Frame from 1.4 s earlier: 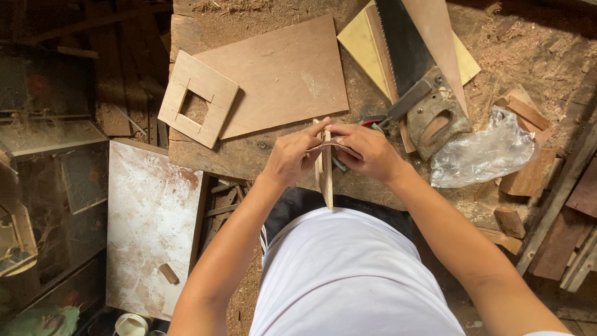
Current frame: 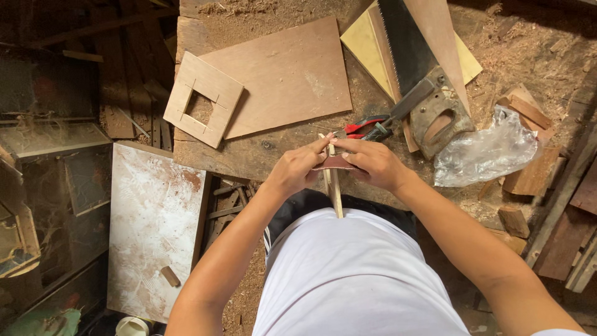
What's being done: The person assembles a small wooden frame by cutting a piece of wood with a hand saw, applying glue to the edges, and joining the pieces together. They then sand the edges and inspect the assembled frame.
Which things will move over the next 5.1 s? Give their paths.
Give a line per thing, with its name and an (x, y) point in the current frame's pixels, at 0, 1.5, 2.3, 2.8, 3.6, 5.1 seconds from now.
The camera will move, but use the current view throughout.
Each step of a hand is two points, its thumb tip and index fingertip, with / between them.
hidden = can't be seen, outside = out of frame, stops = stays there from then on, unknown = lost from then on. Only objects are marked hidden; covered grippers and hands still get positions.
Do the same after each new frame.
square plywood frame with cut-out: (334, 179) (338, 181) (337, 184) (334, 177) (323, 172) (313, 174)
reddish-brown sandpaper: (335, 163) (346, 151) (377, 129) (377, 128) (368, 134) (367, 133)
left hand: (320, 167)/(320, 159) (333, 157)/(325, 152) (342, 154)/(339, 145) (336, 156)/(329, 145) (342, 118)/(339, 133) (340, 125)/(329, 139)
right hand: (347, 169)/(348, 158) (353, 156)/(352, 149) (372, 137)/(382, 133) (377, 133)/(377, 122) (366, 129)/(367, 125) (360, 128)/(360, 122)

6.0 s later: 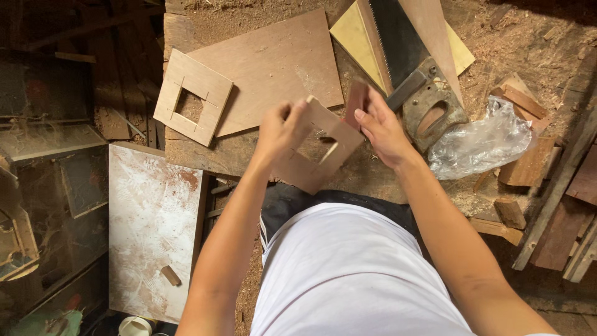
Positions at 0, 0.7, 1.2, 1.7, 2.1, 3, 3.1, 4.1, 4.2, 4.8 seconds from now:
square plywood frame with cut-out: (315, 146) (372, 149) (366, 159) (363, 142) (318, 118) (193, 102) (198, 104) (301, 132) (315, 135) (432, 168)
square plywood frame with cut-out: (192, 99) (192, 99) (192, 99) (192, 99) (192, 99) (192, 99) (188, 99) (299, 127) (314, 130) (368, 135)
reddish-brown sandpaper: (355, 103) (356, 84) stops
left hand: (301, 106)/(303, 119) (322, 154)/(325, 138) (317, 180)/(316, 163) (322, 152)/(328, 126) (291, 118)/(299, 117) (199, 125)/(169, 122) (189, 121)/(169, 124) (276, 131)/(286, 133) (290, 132)/(301, 137) (333, 118)/(356, 133)
right hand: (356, 111)/(361, 85) (375, 93)/(373, 76) (350, 105)/(343, 87) (365, 87)/(366, 75) (347, 117)/(342, 110) (217, 99)/(218, 67) (217, 100)/(220, 69) (328, 135)/(340, 134) (335, 142)/(356, 139) (444, 167)/(474, 132)

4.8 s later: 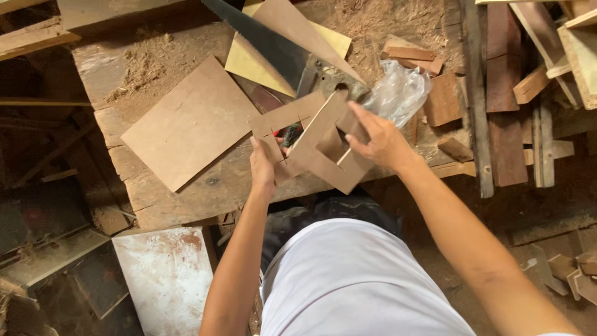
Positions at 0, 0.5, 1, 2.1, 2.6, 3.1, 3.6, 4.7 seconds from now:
square plywood frame with cut-out: (338, 142) (310, 155) (290, 150) (286, 150) (284, 153) (277, 156) (278, 145) (285, 145)
square plywood frame with cut-out: (287, 137) (307, 151) (289, 148) (285, 146) (283, 149) (278, 152) (278, 139) (286, 140)
left hand: (252, 136)/(281, 140) (290, 154)/(293, 154) (272, 150)/(276, 154) (271, 146)/(258, 142) (273, 144)/(246, 132) (266, 143)/(253, 134) (261, 139)/(243, 125) (265, 142)/(250, 131)
right hand: (348, 136)/(351, 99) (310, 138)/(310, 99) (327, 130)/(327, 144) (320, 141)/(310, 139) (307, 151)/(314, 157) (302, 161)/(315, 161) (315, 157)/(313, 141) (319, 156)/(317, 145)

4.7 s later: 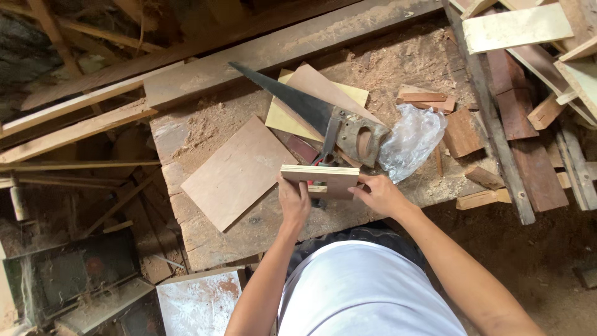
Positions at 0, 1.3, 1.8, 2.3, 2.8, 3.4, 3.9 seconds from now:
square plywood frame with cut-out: (319, 182) (327, 161) (313, 170) (284, 194) (250, 224) (245, 230) (240, 232)
square plywood frame with cut-out: (320, 176) (327, 160) (315, 169) (286, 192) (253, 221) (248, 226) (244, 228)
hand saw: (317, 115) (317, 115) (312, 114) (283, 124) (227, 148) (221, 169) (209, 182)
left hand: (301, 180)/(288, 172) (310, 155)/(299, 154) (296, 167)/(288, 168) (265, 193)/(261, 191) (232, 224)/(226, 217) (228, 232)/(227, 225) (226, 233)/(225, 225)
right hand: (351, 189)/(348, 180) (362, 145)/(363, 143) (364, 144)/(376, 125) (333, 156)/(336, 149) (275, 160)/(274, 150) (260, 193)/(261, 180) (242, 198)/(243, 193)

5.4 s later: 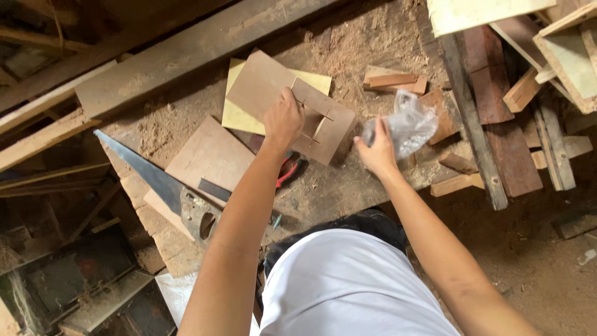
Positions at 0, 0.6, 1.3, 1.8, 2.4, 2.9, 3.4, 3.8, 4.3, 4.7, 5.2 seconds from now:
square plywood frame with cut-out: (315, 123) (316, 123) (309, 126) (307, 149) (304, 161) (303, 162) (304, 163) (304, 164) (303, 175) (301, 182) (309, 189)
square plywood frame with cut-out: (315, 125) (316, 124) (309, 128) (307, 150) (304, 162) (303, 163) (304, 164) (304, 165) (303, 175) (300, 179) (307, 184)
narrow rectangular plywood board: (275, 96) (275, 96) (282, 106) (291, 123) (291, 135) (290, 138) (291, 138) (291, 138) (289, 148) (288, 143) (308, 150)
left hand: (302, 106)/(289, 98) (304, 109)/(284, 89) (307, 153)/(303, 146) (290, 165)/(288, 167) (281, 181)/(281, 174) (285, 191)/(279, 174) (288, 194)/(280, 178) (288, 195)/(282, 179) (287, 174)/(286, 176) (289, 184)/(285, 178) (300, 194)/(284, 182)
right hand: (357, 138)/(380, 113) (342, 118)/(345, 104) (336, 121)/(341, 106) (340, 153)/(343, 143) (334, 171)/(336, 160) (337, 171)/(336, 161) (337, 174)/(337, 162) (337, 174)/(336, 163) (335, 186)/(336, 174) (330, 189)/(333, 168) (317, 184)/(328, 151)

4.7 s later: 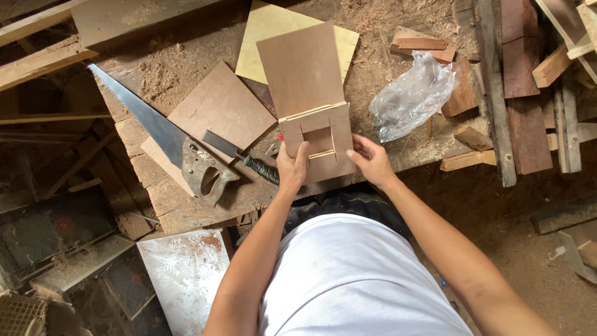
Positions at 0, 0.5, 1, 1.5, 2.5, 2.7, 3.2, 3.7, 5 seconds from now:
square plywood frame with cut-out: (317, 143) (329, 147) (333, 153) (333, 146) (332, 133) (336, 132) (334, 133) (327, 152) (273, 176)
square plywood frame with cut-out: (317, 139) (328, 142) (334, 147) (333, 141) (332, 129) (336, 131) (334, 132) (327, 150) (273, 173)
narrow rectangular plywood board: (309, 99) (333, 105) (347, 131) (343, 154) (330, 90) (333, 101) (332, 99) (332, 114) (267, 133)
left hand: (307, 142)/(300, 138) (318, 152)/(302, 139) (324, 158)/(309, 137) (315, 154)/(310, 146) (323, 154)/(310, 133) (324, 140)/(316, 134) (324, 141)/(315, 132) (316, 162)/(305, 145) (248, 165)/(249, 167)
right hand: (348, 152)/(351, 132) (340, 142)/(355, 108) (343, 149)/(366, 124) (345, 148)/(361, 131) (347, 134)/(364, 107) (347, 119)/(355, 104) (344, 138)/(370, 98) (362, 122)/(375, 107) (290, 140)/(291, 139)

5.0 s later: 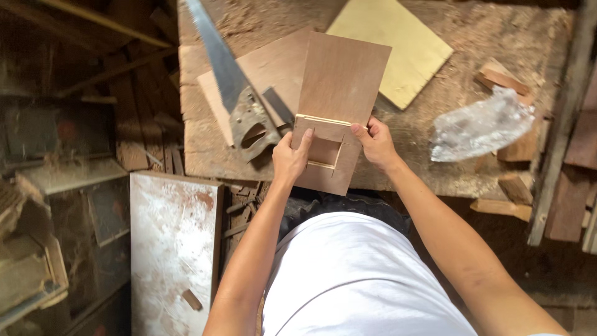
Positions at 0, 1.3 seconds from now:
square plywood frame with cut-out: (325, 152) (222, 193)
square plywood frame with cut-out: (326, 149) (222, 192)
narrow rectangular plywood board: (336, 108) (214, 160)
left hand: (311, 132)/(305, 136) (205, 181)/(206, 185)
right hand: (354, 124)/(351, 124) (261, 142)/(278, 128)

